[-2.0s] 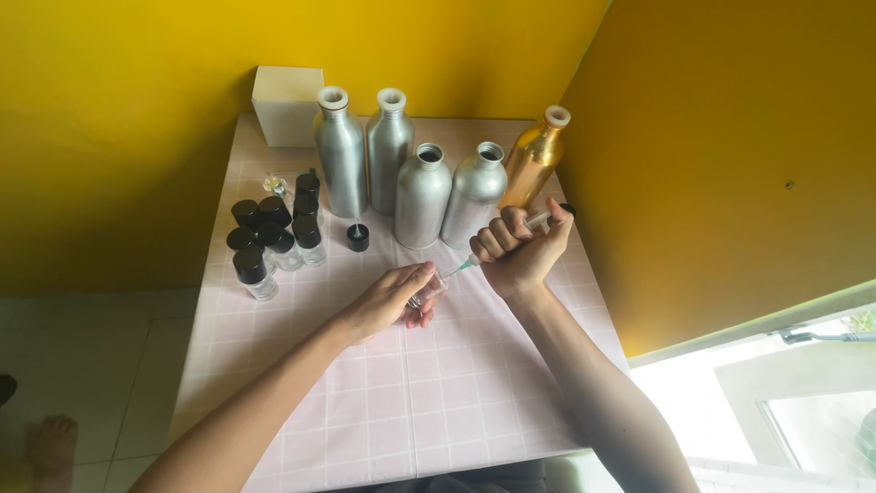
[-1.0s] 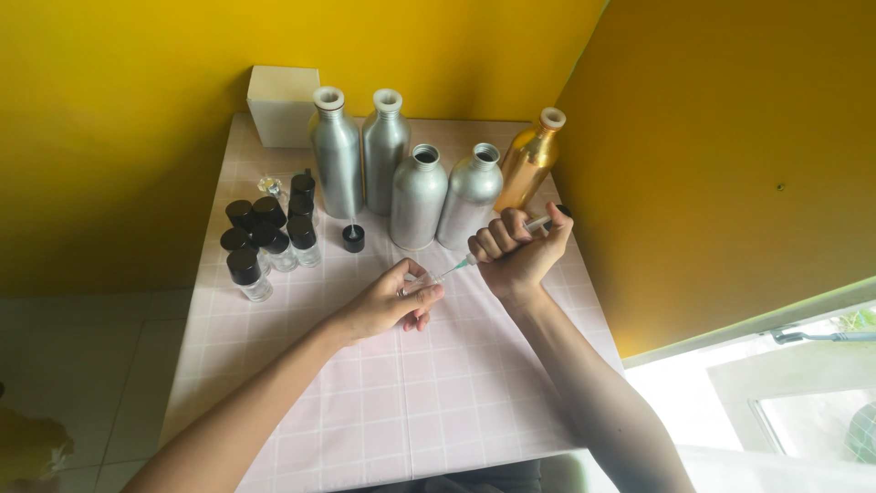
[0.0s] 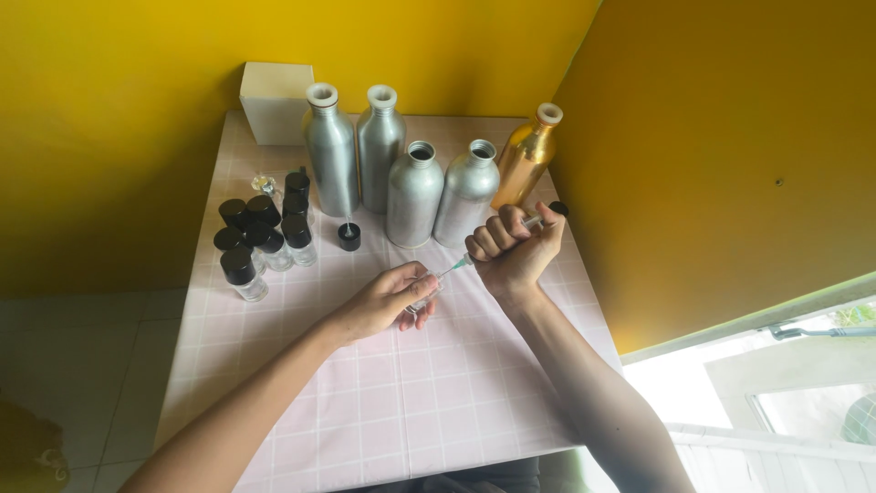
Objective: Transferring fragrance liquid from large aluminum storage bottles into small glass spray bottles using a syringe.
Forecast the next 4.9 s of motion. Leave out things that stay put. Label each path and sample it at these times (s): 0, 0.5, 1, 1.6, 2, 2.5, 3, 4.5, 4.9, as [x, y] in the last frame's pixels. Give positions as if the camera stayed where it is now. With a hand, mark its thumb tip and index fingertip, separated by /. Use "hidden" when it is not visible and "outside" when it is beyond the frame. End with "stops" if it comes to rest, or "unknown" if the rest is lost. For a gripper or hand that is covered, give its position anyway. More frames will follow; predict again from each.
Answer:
clear plastic syringe with green needle hub: [504, 237] [501, 237] [491, 231] [485, 233] [490, 243] [493, 241] [494, 244] [511, 203] [609, 93]
small uncapped clear glass bottle: [420, 294] [414, 285] [432, 294] [444, 306] [447, 311] [444, 311] [438, 309] [441, 291] [441, 284]
left hand: [433, 281]/[434, 296] [438, 287]/[432, 285] [429, 270]/[452, 302] [442, 281]/[466, 311] [446, 286]/[467, 316] [442, 286]/[463, 316] [440, 285]/[460, 315] [448, 267]/[454, 293] [444, 262]/[455, 288]
right hand: [543, 201]/[527, 242] [538, 202]/[526, 239] [529, 205]/[500, 213] [509, 201]/[492, 207] [512, 200]/[502, 210] [521, 200]/[509, 206] [535, 197]/[506, 224] [550, 177]/[524, 186] [649, 70]/[614, 86]

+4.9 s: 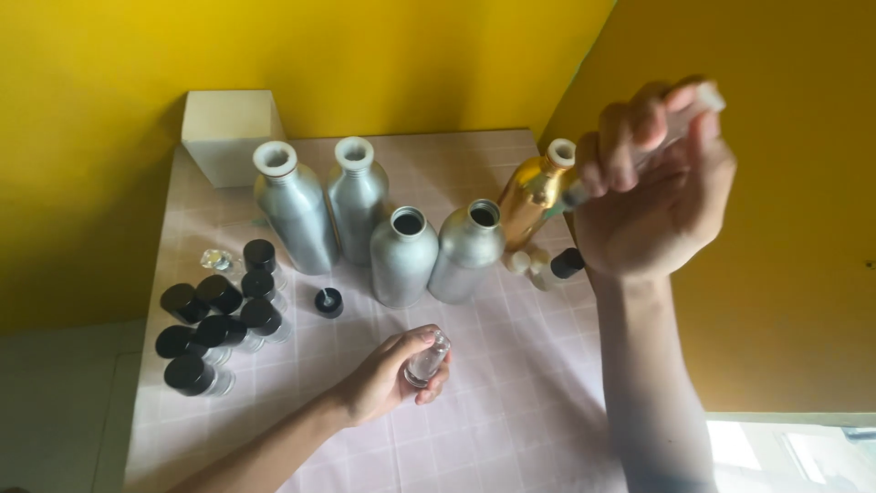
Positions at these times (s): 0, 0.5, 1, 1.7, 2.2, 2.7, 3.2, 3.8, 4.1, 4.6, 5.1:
clear plastic syringe with green needle hub: [643, 149] [633, 118] [502, 185] [491, 176] [505, 185] [494, 181] [492, 179] [496, 178] [498, 177] [497, 179] [506, 187]
left hand: [428, 334]/[443, 362] [425, 333]/[440, 361] [422, 331]/[429, 345] [420, 327]/[453, 346] [423, 331]/[448, 353] [423, 332]/[448, 355] [426, 332]/[446, 357] [427, 333]/[445, 359] [427, 333]/[447, 359] [431, 335]/[449, 363] [429, 342]/[450, 369]
right hand: [706, 122]/[652, 141] [716, 71]/[676, 65] [527, 167]/[500, 174] [505, 147]/[479, 158] [527, 161]/[502, 173] [517, 161]/[485, 172] [510, 157]/[478, 158] [520, 151]/[488, 155] [521, 149]/[492, 155] [519, 150]/[491, 163] [533, 163]/[510, 161]

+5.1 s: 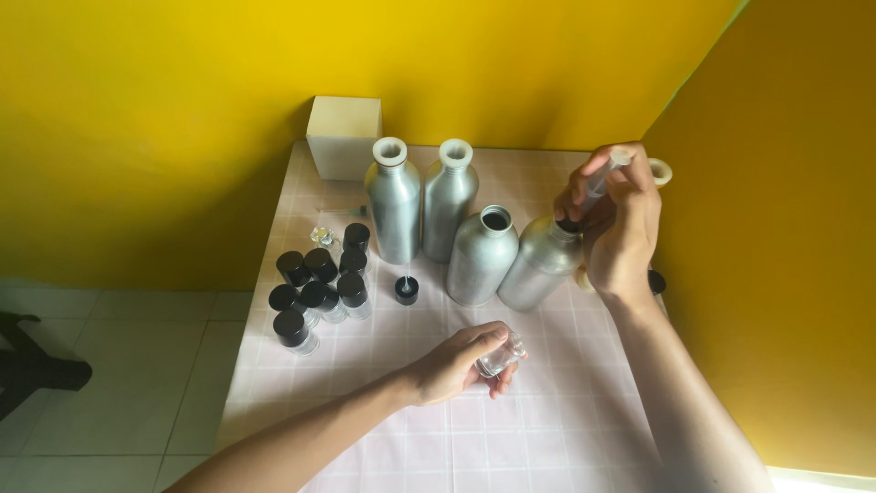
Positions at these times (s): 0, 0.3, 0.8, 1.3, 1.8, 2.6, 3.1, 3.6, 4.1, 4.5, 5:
clear plastic syringe with green needle hub: [593, 192] [582, 191] [589, 183] [616, 178] [653, 156] [643, 286] [618, 303] [600, 314] [596, 316] [594, 322] [593, 325]
small uncapped clear glass bottle: [500, 356] [497, 356] [500, 359] [498, 335] [493, 329] [486, 346] [486, 351] [489, 352] [493, 359] [498, 367] [487, 363]
left hand: [500, 330]/[516, 359] [501, 334]/[515, 361] [505, 335]/[521, 368] [497, 318]/[517, 336] [489, 310]/[504, 328] [485, 319]/[500, 347] [486, 328]/[497, 357] [505, 367]/[501, 347] [488, 338]/[494, 362] [497, 349]/[508, 380] [505, 371]/[504, 375]
right hand: [620, 172]/[598, 169] [605, 162]/[583, 163] [612, 168]/[583, 153] [645, 169]/[612, 174] [733, 133]/[648, 169] [786, 274]/[665, 313] [704, 272]/[635, 319] [675, 280]/[624, 324] [666, 284]/[623, 326] [657, 289]/[621, 330] [649, 292]/[622, 332]

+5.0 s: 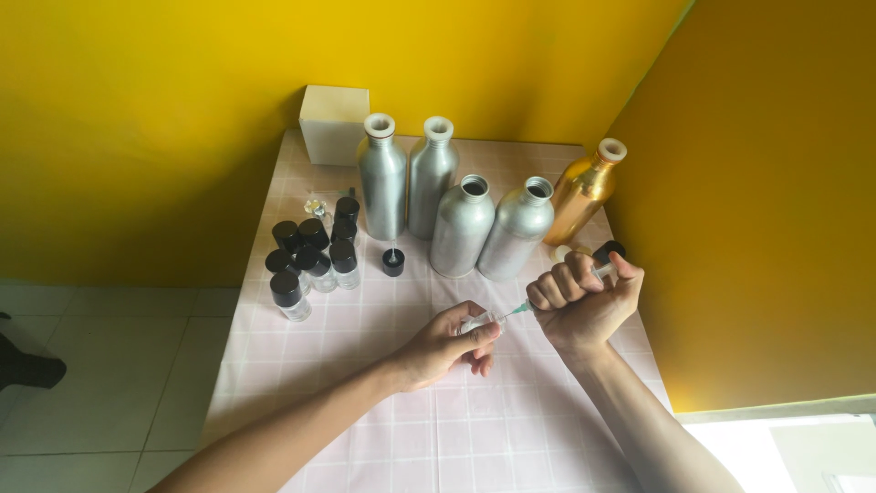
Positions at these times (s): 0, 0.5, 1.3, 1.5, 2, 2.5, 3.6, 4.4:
clear plastic syringe with green needle hub: [571, 286] [560, 273] [529, 243] [531, 243] [536, 248] [545, 232] [558, 160] [554, 156]
left hand: [494, 329]/[493, 337] [477, 303]/[498, 343] [472, 295]/[493, 322] [480, 302]/[500, 328] [481, 305]/[505, 344] [467, 307]/[479, 341] stops
right hand: [619, 253]/[597, 292] [615, 245]/[574, 261] [563, 223]/[540, 223] [561, 212]/[537, 221] [568, 212]/[540, 216] [578, 213]/[564, 225] [586, 134]/[557, 157] [571, 127]/[544, 135]

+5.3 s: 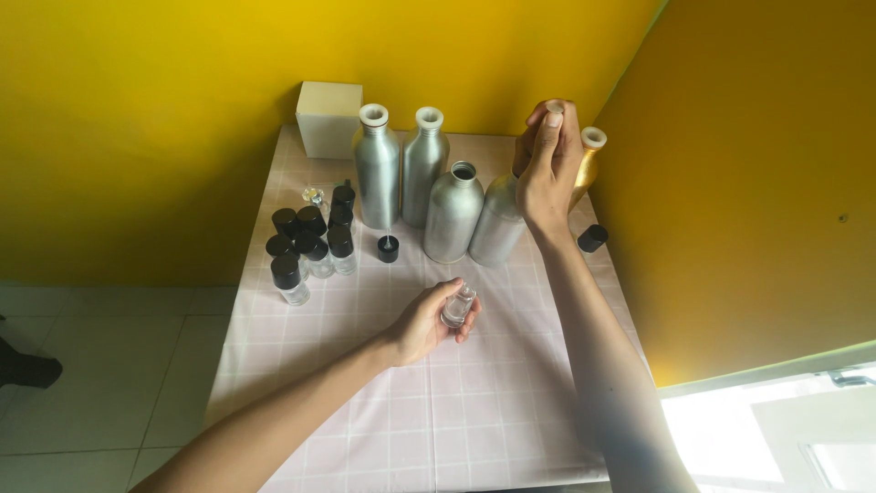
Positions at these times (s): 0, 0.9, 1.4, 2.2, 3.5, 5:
clear plastic syringe with green needle hub: [539, 141] [538, 141] [541, 137] [550, 134] [589, 201] [560, 259]
right hand: [558, 111]/[532, 126] [557, 110]/[532, 126] [561, 110]/[537, 124] [572, 113]/[550, 110] [670, 170]/[609, 214] [608, 228]/[579, 267]

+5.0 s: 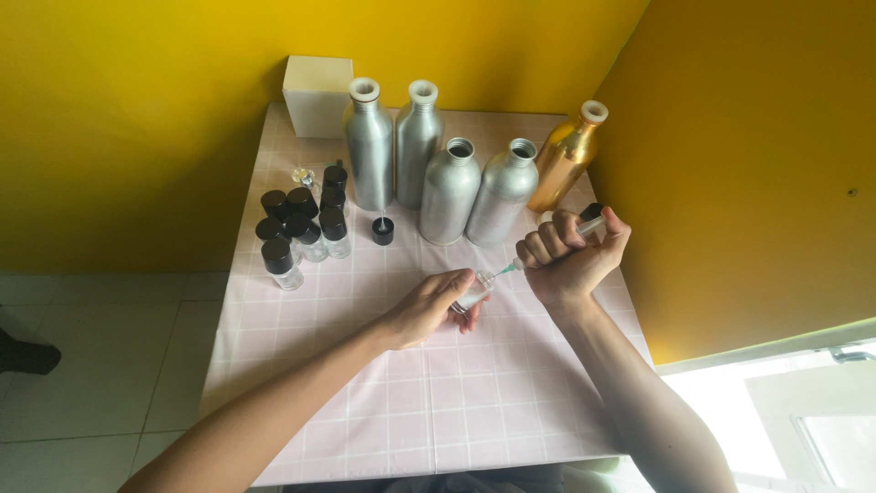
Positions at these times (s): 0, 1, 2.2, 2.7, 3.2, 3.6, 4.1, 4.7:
clear plastic syringe with green needle hub: [561, 241] [558, 245] [578, 131] [614, 85] [609, 55] [540, 110] [531, 113] [533, 113]
left hand: [468, 272]/[479, 305] [484, 292]/[486, 288] [460, 266]/[475, 283] [458, 266]/[474, 284] [454, 278]/[467, 290] stops
right hand: [612, 208]/[581, 249] [600, 210]/[579, 249] [607, 102]/[585, 106] [660, 52]/[633, 57] [648, 30]/[617, 40] [563, 78]/[543, 85] [540, 79]/[518, 85] [551, 78]/[529, 94]

